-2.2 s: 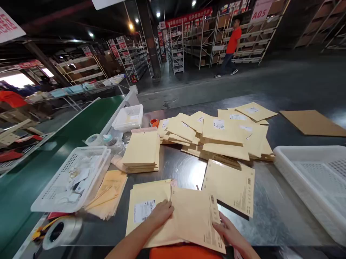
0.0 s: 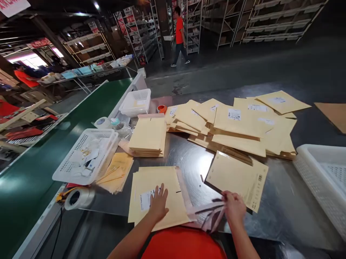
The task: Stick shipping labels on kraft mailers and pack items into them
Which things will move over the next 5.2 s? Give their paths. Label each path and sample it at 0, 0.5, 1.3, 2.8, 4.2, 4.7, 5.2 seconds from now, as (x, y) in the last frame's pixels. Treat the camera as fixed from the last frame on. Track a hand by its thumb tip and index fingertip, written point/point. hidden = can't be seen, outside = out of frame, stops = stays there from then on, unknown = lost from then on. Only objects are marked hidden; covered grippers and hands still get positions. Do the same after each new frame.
labeled kraft mailer: (159, 198) (162, 197) (158, 198) (273, 129) (309, 115) stops
labeled kraft mailer: hidden hidden hidden (156, 189) (169, 199) (165, 195) (165, 195)
pink adhesive backing strips: (211, 211) (220, 228) (209, 213) (254, 214) (204, 230) (234, 232) (267, 191)
right hand: (226, 190)/(225, 197) (186, 197)/(185, 202) (182, 207)/(178, 208) (249, 174)/(249, 175) (185, 208)/(185, 206) (196, 221)/(192, 216) (277, 195)/(270, 192)

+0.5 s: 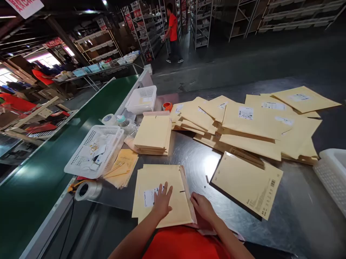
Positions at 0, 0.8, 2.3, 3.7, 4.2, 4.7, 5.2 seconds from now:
labeled kraft mailer: (165, 196) (161, 196) (291, 130) (338, 114) stops
labeled kraft mailer: hidden hidden (159, 187) (172, 198) (168, 193) stops
pink adhesive backing strips: (224, 232) (213, 216) (263, 222) (207, 233) (240, 238) (280, 198) hidden
right hand: (189, 197)/(188, 202) (186, 207)/(181, 208) (260, 178)/(260, 179) (188, 208)/(188, 207) (199, 222)/(195, 217) (293, 204)/(284, 199) (197, 198)/(197, 204)

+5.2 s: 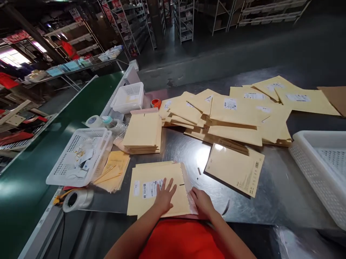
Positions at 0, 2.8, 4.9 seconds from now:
labeled kraft mailer: (163, 189) (334, 111) (334, 111)
kraft notebook with black spine: (235, 169) (228, 179) hidden
pink adhesive backing strips: hidden (243, 231) (220, 198)
left hand: (170, 208)/(176, 185) (170, 192)/(175, 194) (159, 203)/(170, 185)
right hand: (192, 191)/(192, 196) (238, 197)/(239, 197) (232, 170)/(225, 171)

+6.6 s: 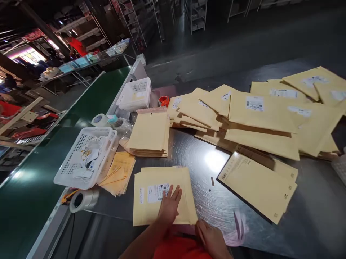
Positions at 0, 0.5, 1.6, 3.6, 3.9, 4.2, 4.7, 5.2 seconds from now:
labeled kraft mailer: (165, 196) (176, 225) outside stops
labeled kraft mailer: hidden hidden (161, 200) (167, 199) (167, 200) (165, 199) (166, 194) (164, 198)
pink adhesive backing strips: (236, 232) (222, 247) (274, 247) hidden (247, 226) (230, 231) (210, 187) (237, 248)
left hand: (178, 214)/(182, 190) (148, 204)/(148, 192) (174, 203)/(181, 197) (167, 212)/(176, 195) (168, 215)/(180, 195) (168, 213)/(181, 195) (173, 207)/(179, 194) (172, 218)/(178, 195)
right hand: (200, 225)/(197, 230) (194, 204)/(191, 202) (275, 208)/(280, 218) unknown

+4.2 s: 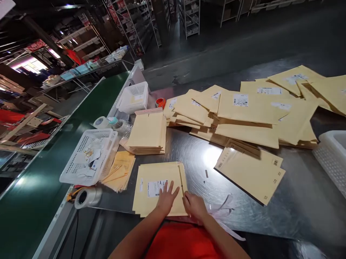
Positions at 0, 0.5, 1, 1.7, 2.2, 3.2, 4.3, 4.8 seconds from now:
labeled kraft mailer: (163, 189) (165, 188) (164, 189) (284, 129) (328, 88) stops
labeled kraft mailer: hidden hidden hidden (159, 187) (159, 186) (153, 193) (168, 190) (169, 192)
kraft notebook with black spine: (249, 175) (249, 175) (249, 175) (249, 175) (231, 182) (198, 195) hidden hidden
pink adhesive backing strips: (223, 216) (206, 178) (229, 230) (251, 216) (238, 223) (218, 233) hidden (233, 220)
left hand: (167, 204)/(179, 187) (172, 199)/(177, 187) (171, 208)/(176, 187) (149, 202)/(152, 186) (174, 198)/(180, 193) (177, 195)/(178, 198) (191, 199)/(192, 201) (167, 211)/(177, 193)
right hand: (186, 196)/(185, 199) (179, 170)/(180, 168) (190, 198)/(191, 202) (281, 184)/(287, 186) unknown

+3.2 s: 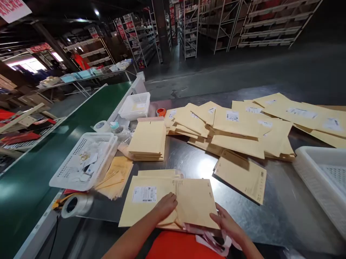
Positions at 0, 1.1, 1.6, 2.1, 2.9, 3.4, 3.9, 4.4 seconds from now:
labeled kraft mailer: (150, 201) (167, 197) (167, 201) (168, 202) (160, 201) (157, 202) stops
pink adhesive backing strips: (215, 241) hidden (229, 229) (263, 185) (224, 235) (198, 204) (198, 208) (195, 193)
left hand: (174, 204)/(175, 207) (189, 206)/(190, 209) (163, 221)/(174, 202) (165, 219)/(174, 202) (157, 220)/(165, 199) (157, 219)/(166, 198) (160, 216)/(168, 198) (162, 215)/(168, 198)

